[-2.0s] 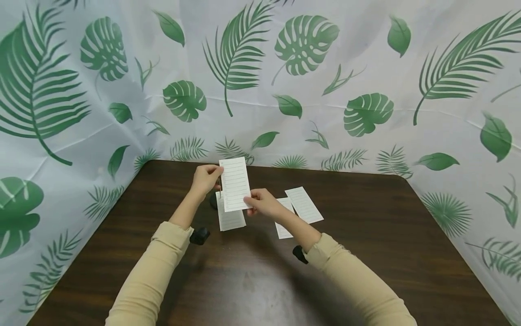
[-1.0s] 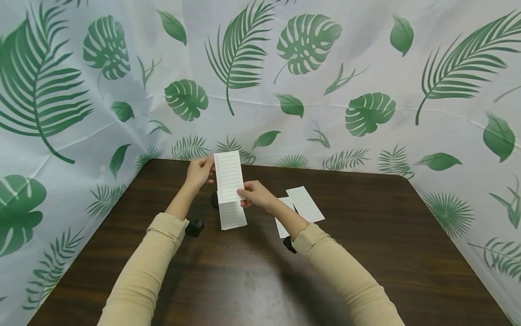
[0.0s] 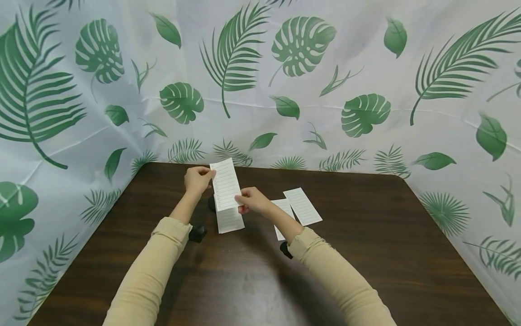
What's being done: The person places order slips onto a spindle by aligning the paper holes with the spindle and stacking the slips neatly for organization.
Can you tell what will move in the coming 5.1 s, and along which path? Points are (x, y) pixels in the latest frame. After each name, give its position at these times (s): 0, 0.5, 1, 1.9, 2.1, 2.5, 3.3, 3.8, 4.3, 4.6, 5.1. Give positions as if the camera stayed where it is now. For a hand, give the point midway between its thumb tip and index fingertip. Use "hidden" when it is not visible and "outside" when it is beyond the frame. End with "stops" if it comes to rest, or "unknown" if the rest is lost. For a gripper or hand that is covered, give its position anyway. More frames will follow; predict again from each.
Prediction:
white lined order slip: (225, 185) (227, 184) (226, 184) (225, 186) (225, 185) (225, 190) (228, 202) (228, 207) stops
left hand: (223, 170) (225, 170) (222, 168) (223, 170) (223, 172) (222, 178) (225, 188) (225, 192) (225, 196) stops
right hand: (246, 201) (245, 201) (244, 200) (243, 203) (243, 203) (246, 207) (248, 218) (250, 223) stops

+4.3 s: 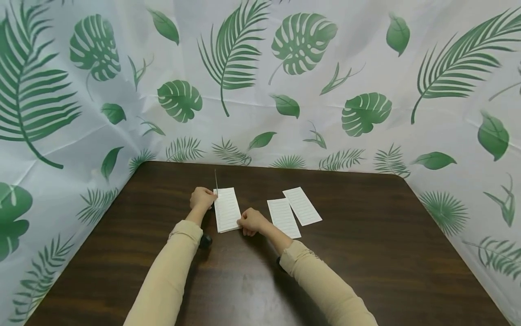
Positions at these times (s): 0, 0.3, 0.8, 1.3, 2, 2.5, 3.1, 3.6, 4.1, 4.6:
right hand: (249, 225) (250, 226) (250, 227) (250, 228) (252, 229) (256, 231) (280, 214) (289, 213) (294, 216) (295, 218)

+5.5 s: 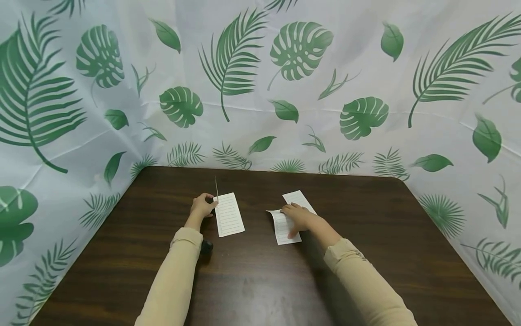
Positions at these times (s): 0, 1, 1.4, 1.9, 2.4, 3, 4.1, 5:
white lined order slip: (283, 225) (278, 212) (280, 211) (279, 208) (278, 206) (278, 205) (270, 205) (260, 207)
left hand: (225, 198) (224, 199) (224, 199) (224, 199) (221, 198) (218, 196) (233, 200) (257, 195)
right hand: (293, 224) (298, 214) (296, 223) (296, 223) (294, 222) (293, 221) (286, 221) (276, 224)

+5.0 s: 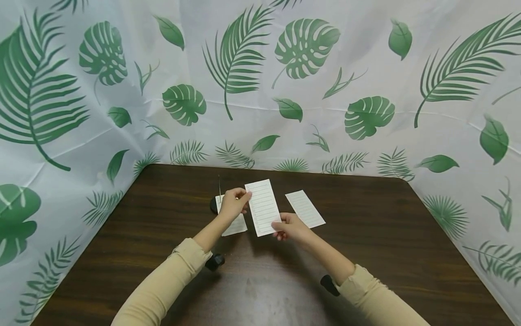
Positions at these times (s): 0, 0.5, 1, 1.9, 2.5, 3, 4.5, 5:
white lined order slip: (264, 207) (261, 207) (256, 199) (239, 186) (235, 183) (229, 180) (228, 188) (228, 187)
left hand: (261, 195) (257, 192) (251, 184) (237, 173) (231, 167) (229, 165) (227, 173) (227, 172)
right hand: (280, 224) (280, 223) (276, 216) (261, 206) (256, 204) (249, 199) (249, 205) (249, 205)

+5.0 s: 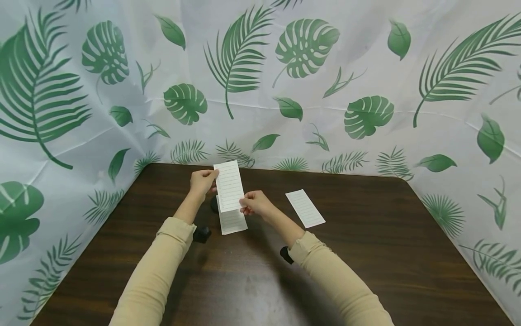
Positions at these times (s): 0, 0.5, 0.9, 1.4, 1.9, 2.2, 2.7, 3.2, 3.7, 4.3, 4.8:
white lined order slip: (229, 186) (229, 187) (229, 191) (230, 197) (230, 201) (230, 204) (230, 208) (230, 211) stops
left hand: (228, 171) (227, 171) (227, 175) (228, 182) (227, 187) (227, 189) (227, 193) (227, 197) stops
right hand: (249, 203) (250, 205) (250, 208) (250, 213) (250, 218) (252, 222) (253, 225) (253, 226) (254, 226) stops

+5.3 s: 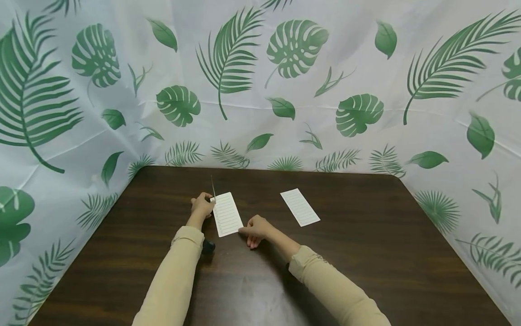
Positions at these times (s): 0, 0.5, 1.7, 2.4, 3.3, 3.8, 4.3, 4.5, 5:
right hand: (252, 234) (255, 238) (305, 208) (314, 214) (314, 216) (314, 214) (313, 207) (313, 206) (309, 212)

